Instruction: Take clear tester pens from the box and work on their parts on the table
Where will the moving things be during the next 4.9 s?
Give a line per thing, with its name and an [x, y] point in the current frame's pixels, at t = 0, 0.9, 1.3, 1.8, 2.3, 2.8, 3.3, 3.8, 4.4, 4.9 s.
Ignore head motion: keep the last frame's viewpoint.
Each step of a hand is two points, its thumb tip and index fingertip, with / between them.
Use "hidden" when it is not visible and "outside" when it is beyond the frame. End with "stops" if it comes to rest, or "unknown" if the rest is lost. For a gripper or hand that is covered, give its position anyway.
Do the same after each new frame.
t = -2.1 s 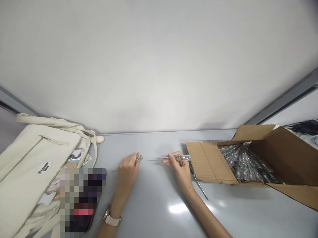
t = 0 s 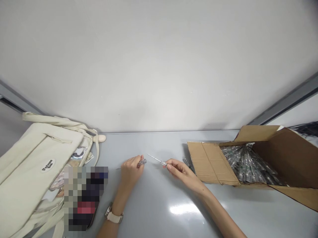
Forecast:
clear tester pen: [164, 164] [166, 170] [167, 171] [168, 172] [167, 172] [167, 170] [168, 169] [169, 169] [169, 168] [173, 165]
left hand: [141, 157]/[139, 168] [144, 159]/[141, 169] [144, 159]/[141, 169] [144, 160]/[141, 170] [145, 162]/[143, 171] [145, 163]/[143, 172] [145, 163]/[144, 172] [146, 164]/[144, 173] [145, 165]/[145, 170] [146, 165]/[144, 170]
right hand: [168, 165]/[165, 170] [167, 170]/[169, 177] [167, 170]/[171, 179] [168, 172]/[171, 179] [169, 173]/[172, 178] [173, 169]/[168, 168] [171, 170]/[170, 170] [170, 169]/[173, 172] [174, 166]/[173, 170] [181, 172]/[171, 159]

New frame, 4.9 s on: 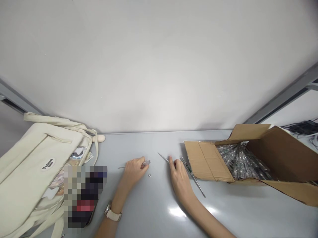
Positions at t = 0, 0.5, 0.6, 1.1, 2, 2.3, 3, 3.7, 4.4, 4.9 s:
clear tester pen: [136, 165] [138, 165] [139, 164] [138, 166] [135, 163] [137, 161] [131, 161] [141, 158] [136, 158] [134, 158]
clear tester pen: [170, 163] [178, 163] stops
left hand: [144, 164]/[142, 168] [146, 164]/[145, 168] [148, 165]/[146, 169] [146, 166]/[143, 171] [146, 165]/[145, 166] [135, 163]/[145, 166] [135, 162]/[143, 164] [144, 167]/[155, 163] [140, 159]/[140, 158] [139, 156]/[134, 151]
right hand: [178, 170]/[169, 157] [161, 166]/[160, 169] [156, 164]/[158, 170] [155, 163]/[157, 169] [157, 168]/[155, 167] [157, 168]/[154, 166] [157, 168]/[154, 166] [151, 165]/[148, 163] [156, 161]/[152, 162] [154, 163]/[149, 159]

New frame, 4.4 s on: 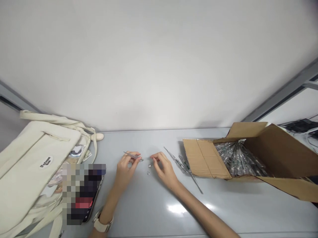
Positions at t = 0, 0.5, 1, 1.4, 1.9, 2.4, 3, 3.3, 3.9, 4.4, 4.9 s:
clear tester pen: [134, 157] [132, 156] [130, 159] [135, 164] [129, 161] [119, 156] stops
clear tester pen: [176, 160] [176, 160] [176, 160] [176, 160] [176, 160] [176, 160] [176, 160] [176, 163] [163, 167] [152, 165] [151, 169]
small green circuit board: [150, 158] [146, 160] [130, 154] stops
left hand: [138, 157]/[138, 156] [137, 154]/[133, 149] [133, 153]/[128, 151] [139, 160]/[136, 157] [133, 158]/[132, 157] [122, 152]/[120, 151] [121, 151]/[120, 150] [117, 152]/[117, 152] [157, 167]/[163, 162] [153, 166]/[157, 167] [158, 172]/[152, 175]
right hand: [154, 160]/[151, 160] [152, 162]/[147, 158] [144, 173]/[150, 159] [150, 172]/[151, 155] [140, 167]/[138, 154] [124, 152]/[119, 146] [161, 156]/[154, 150] [182, 169]/[172, 158] [161, 169]/[165, 161] [167, 164]/[169, 173] [167, 166]/[168, 175]

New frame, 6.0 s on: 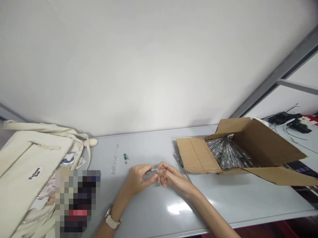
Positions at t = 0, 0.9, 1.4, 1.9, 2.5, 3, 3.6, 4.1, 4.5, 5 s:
clear tester pen: [146, 172] [142, 166] [142, 168] stops
clear tester pen: [183, 169] [171, 167] [169, 157] [166, 154] [168, 152] [167, 154] stops
left hand: [154, 174]/[147, 178] [150, 165]/[150, 162] [150, 165]/[151, 161] [153, 167]/[149, 171] stops
right hand: [161, 169]/[160, 172] [165, 155]/[167, 157] [167, 141]/[168, 147] [170, 135]/[171, 139] [179, 137]/[178, 143] [182, 139]/[179, 145] [182, 135]/[179, 139] [184, 134]/[181, 149] [181, 135]/[180, 149] [180, 137]/[180, 150]

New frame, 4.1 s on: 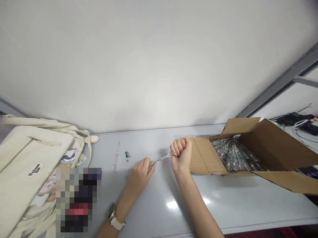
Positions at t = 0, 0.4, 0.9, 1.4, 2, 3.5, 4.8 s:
clear tester pen: [142, 169] [142, 169] [142, 168] [141, 169] [140, 169] [142, 176] [139, 171]
clear tester pen: [171, 155] [171, 155] [171, 155] [171, 156] [171, 157] [168, 150] [175, 167]
right hand: [190, 134]/[186, 149] [186, 134]/[185, 149] [185, 136]/[185, 150] [184, 137]/[185, 150] [184, 137]/[185, 151] [174, 132]/[176, 142] [165, 146]/[174, 155]

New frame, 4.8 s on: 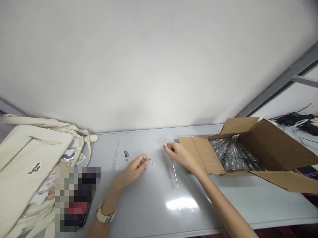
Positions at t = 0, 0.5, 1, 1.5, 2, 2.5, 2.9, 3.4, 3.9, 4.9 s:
clear tester pen: [137, 170] [137, 169] [137, 168] [136, 165] [140, 157] [135, 156] [136, 155] [140, 150] [138, 154] [138, 158]
clear tester pen: [173, 166] [171, 159] [172, 161] [172, 161] [172, 161] [172, 161] [172, 161] [172, 161] [172, 161] hidden
left hand: [148, 161]/[148, 166] [150, 163]/[149, 166] [150, 163]/[150, 164] [147, 164]/[150, 162] [145, 164]/[152, 161] [138, 159]/[146, 154] [141, 161]/[149, 154] [144, 156]/[144, 150] [143, 154]/[145, 152] [145, 158]/[149, 155]
right hand: [163, 145]/[172, 154] [160, 146]/[163, 149] [151, 155]/[156, 163] [156, 155]/[158, 159] [156, 159]/[157, 159] [157, 156]/[156, 157] [148, 162]/[147, 160] [150, 159]/[150, 158] [153, 159]/[152, 160] [159, 155]/[156, 155]

